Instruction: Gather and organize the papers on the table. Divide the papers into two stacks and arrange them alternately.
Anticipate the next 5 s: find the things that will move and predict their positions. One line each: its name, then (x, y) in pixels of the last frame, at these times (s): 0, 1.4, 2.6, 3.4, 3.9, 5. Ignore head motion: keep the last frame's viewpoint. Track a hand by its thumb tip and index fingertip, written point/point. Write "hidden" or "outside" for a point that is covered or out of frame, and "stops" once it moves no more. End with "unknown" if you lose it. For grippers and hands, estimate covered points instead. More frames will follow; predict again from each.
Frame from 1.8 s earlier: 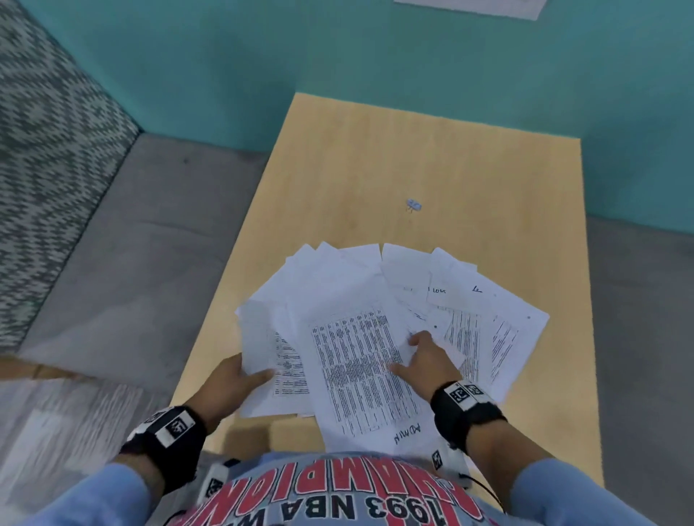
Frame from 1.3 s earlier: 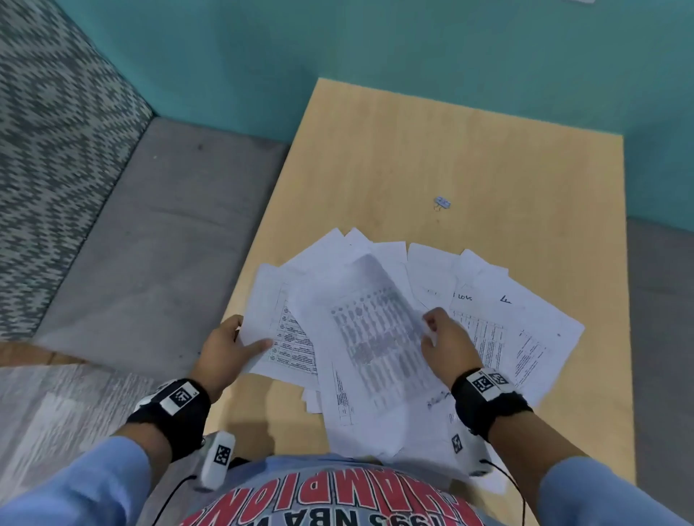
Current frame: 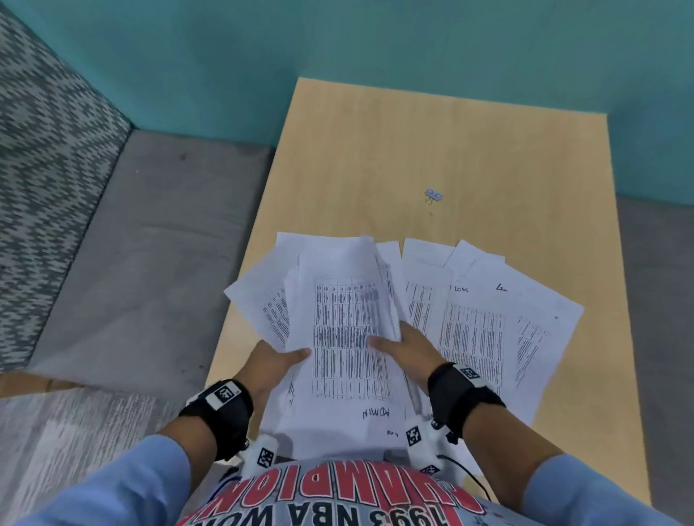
stack of printed white papers: (343, 342) (345, 337) (407, 274) (414, 274) (420, 312) (416, 322)
left hand: (312, 347)/(280, 355) (315, 347)/(283, 316) (349, 307)/(347, 279) (370, 291)/(368, 276) (406, 317)/(426, 275) (341, 334)/(343, 339)
right hand: (369, 334)/(382, 319) (377, 348)/(387, 344) (475, 330)/(471, 339) (474, 297)/(485, 278) (460, 320)/(456, 310) (498, 338)/(495, 331)

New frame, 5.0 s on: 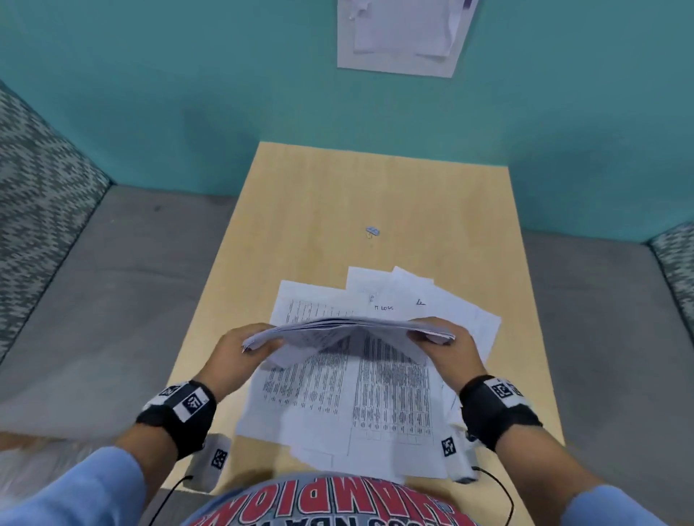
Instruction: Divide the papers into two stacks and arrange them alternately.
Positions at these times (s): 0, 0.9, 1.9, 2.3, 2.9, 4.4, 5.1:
stack of printed white papers: (349, 331) (328, 318) (339, 308) (338, 308) (231, 277) (286, 297) (281, 292)
smaller batch of printed white sheets: (393, 380) (393, 380) (393, 380) (393, 380) (385, 356) (405, 365) (456, 340)
left hand: (282, 342)/(282, 345) (303, 308)/(316, 294) (319, 326)/(309, 311) (321, 332)/(303, 325) (209, 297)/(205, 286) (258, 309)/(259, 304) (255, 302)/(249, 302)
right hand: (413, 336)/(408, 330) (360, 325)/(343, 324) (365, 317)/(371, 329) (363, 314)/(367, 331) (327, 373)/(368, 352) (424, 373)/(454, 356) (490, 346)/(497, 328)

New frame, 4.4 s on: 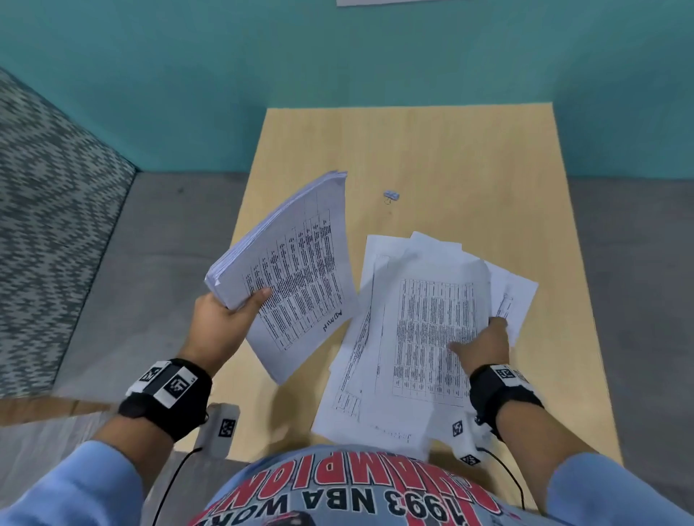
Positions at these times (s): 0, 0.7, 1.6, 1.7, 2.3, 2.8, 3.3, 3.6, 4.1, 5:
stack of printed white papers: (293, 277) (288, 271) (405, 261) (409, 249) (405, 286) (396, 288) (384, 298) (367, 285) (347, 299) (341, 282)
smaller batch of printed white sheets: (428, 338) (480, 314) (414, 357) stops
left hand: (266, 290)/(264, 286) (262, 284)/(257, 283) (342, 282)/(344, 259) (346, 285)/(347, 265) (342, 290)/(341, 277) (334, 261)/(328, 237) (316, 275)/(337, 278) (276, 279)/(285, 268) (278, 318)/(282, 313) (266, 299)/(270, 294)
right hand: (450, 346)/(483, 327) (521, 318)/(530, 298) (452, 273)/(456, 246) (465, 277)/(469, 252) (453, 291)/(460, 281) (452, 290)/(458, 286) (458, 300)/(478, 265) (466, 292)/(464, 265) (430, 301)/(427, 285) (428, 285)/(424, 282)

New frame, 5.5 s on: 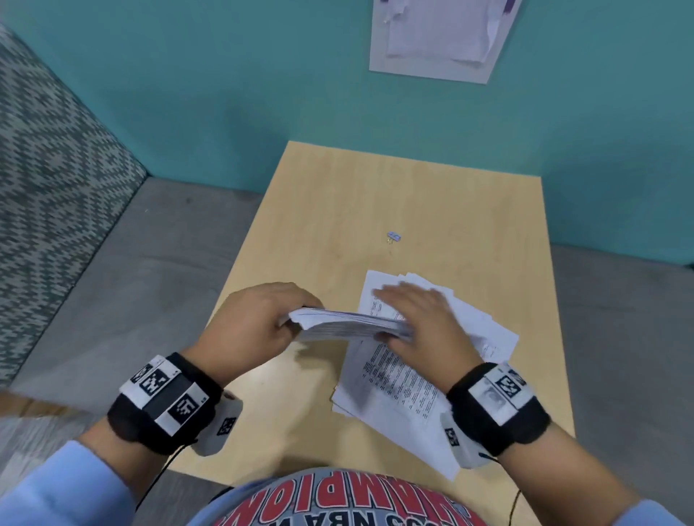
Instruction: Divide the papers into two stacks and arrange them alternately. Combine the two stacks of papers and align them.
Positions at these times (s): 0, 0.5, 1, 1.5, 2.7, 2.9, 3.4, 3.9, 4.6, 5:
stack of printed white papers: (347, 324) (347, 296) (329, 312) (336, 320) (275, 320) (270, 323) (256, 327) (250, 325) (311, 334) (402, 346)
smaller batch of printed white sheets: (412, 374) (412, 374) (412, 374) (412, 374) (417, 360) (408, 357) (388, 353) (383, 352) (469, 361) hidden
left hand: (293, 319)/(320, 313) (289, 334)/(289, 291) (302, 316)/(296, 299) (315, 333)/(315, 318) (250, 328)/(246, 321) (245, 328)/(242, 320) (228, 333)/(223, 323) (224, 328)/(215, 323) (301, 313)/(302, 302) (357, 330)/(356, 304)
right hand: (380, 335)/(373, 299) (386, 300)/(389, 283) (361, 317)/(365, 323) (366, 334)/(374, 349) (445, 381)/(480, 379) (436, 372)/(450, 376) (411, 358)/(448, 353) (414, 363)/(426, 355) (494, 374)/(493, 354) (446, 356)/(440, 332)

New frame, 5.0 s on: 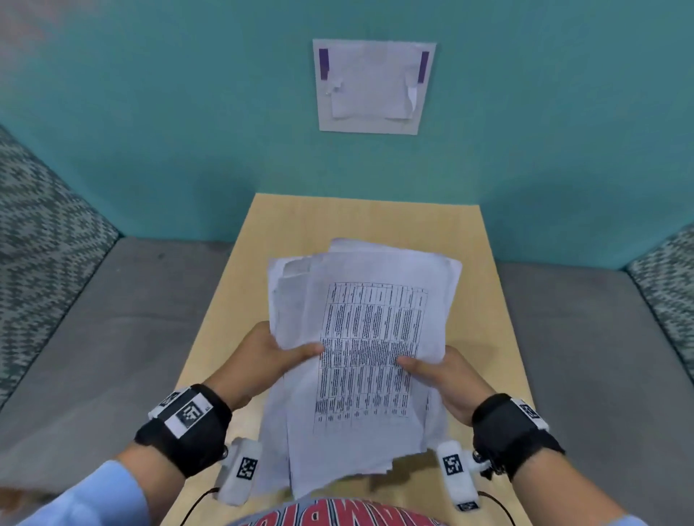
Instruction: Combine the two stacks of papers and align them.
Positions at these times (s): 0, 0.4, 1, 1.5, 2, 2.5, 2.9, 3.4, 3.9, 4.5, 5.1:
stack of printed white papers: (363, 356) (365, 354) (366, 348) (363, 345) (366, 347) (372, 326) (364, 355) (363, 340) (359, 333) (355, 336) (385, 343)
left hand: (320, 344)/(318, 323) (318, 358)/(323, 340) (309, 344)/(311, 339) (304, 320)/(309, 302) (311, 327)/(310, 332) (290, 320)/(293, 327) (305, 356)/(309, 354) (293, 338)/(296, 336) (305, 331)/(303, 312) (425, 392)/(454, 342) (310, 324)/(308, 326)
right hand: (402, 360)/(398, 341) (411, 367)/(412, 354) (408, 350)/(412, 331) (402, 351)/(405, 340) (411, 361)/(426, 332) (440, 342)/(442, 321) (439, 383)/(429, 369) (432, 353)/(432, 347) (421, 352)/(421, 344) (431, 361)/(424, 356) (443, 353)/(435, 343)

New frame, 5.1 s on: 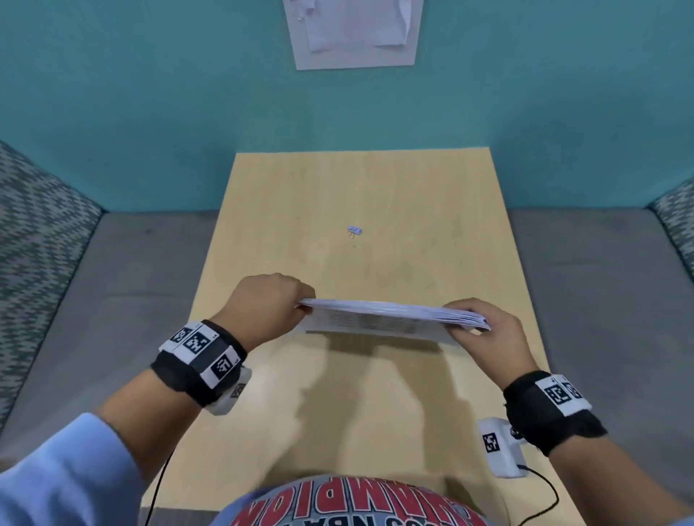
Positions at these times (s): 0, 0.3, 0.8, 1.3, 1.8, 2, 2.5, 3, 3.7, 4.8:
stack of printed white papers: (385, 319) (381, 323) (370, 334) (355, 279) (366, 292) (361, 310) (360, 314) (359, 320) (355, 322) (363, 317)
left hand: (301, 304)/(299, 305) (302, 319)/(303, 318) (309, 317)/(310, 319) (283, 294)/(282, 275) (340, 292)/(328, 274) (344, 305)/(335, 283) (313, 266)/(317, 271) (297, 288)/(303, 272) (290, 289)/(295, 292) (336, 321)/(335, 300)
right hand: (450, 326)/(441, 317) (443, 332)/(438, 326) (361, 324)/(350, 318) (392, 274)/(402, 290) (392, 283)/(395, 289) (384, 301)/(388, 299) (430, 268)/(406, 276) (436, 302)/(429, 294) (445, 294)/(437, 295) (397, 329)/(403, 292)

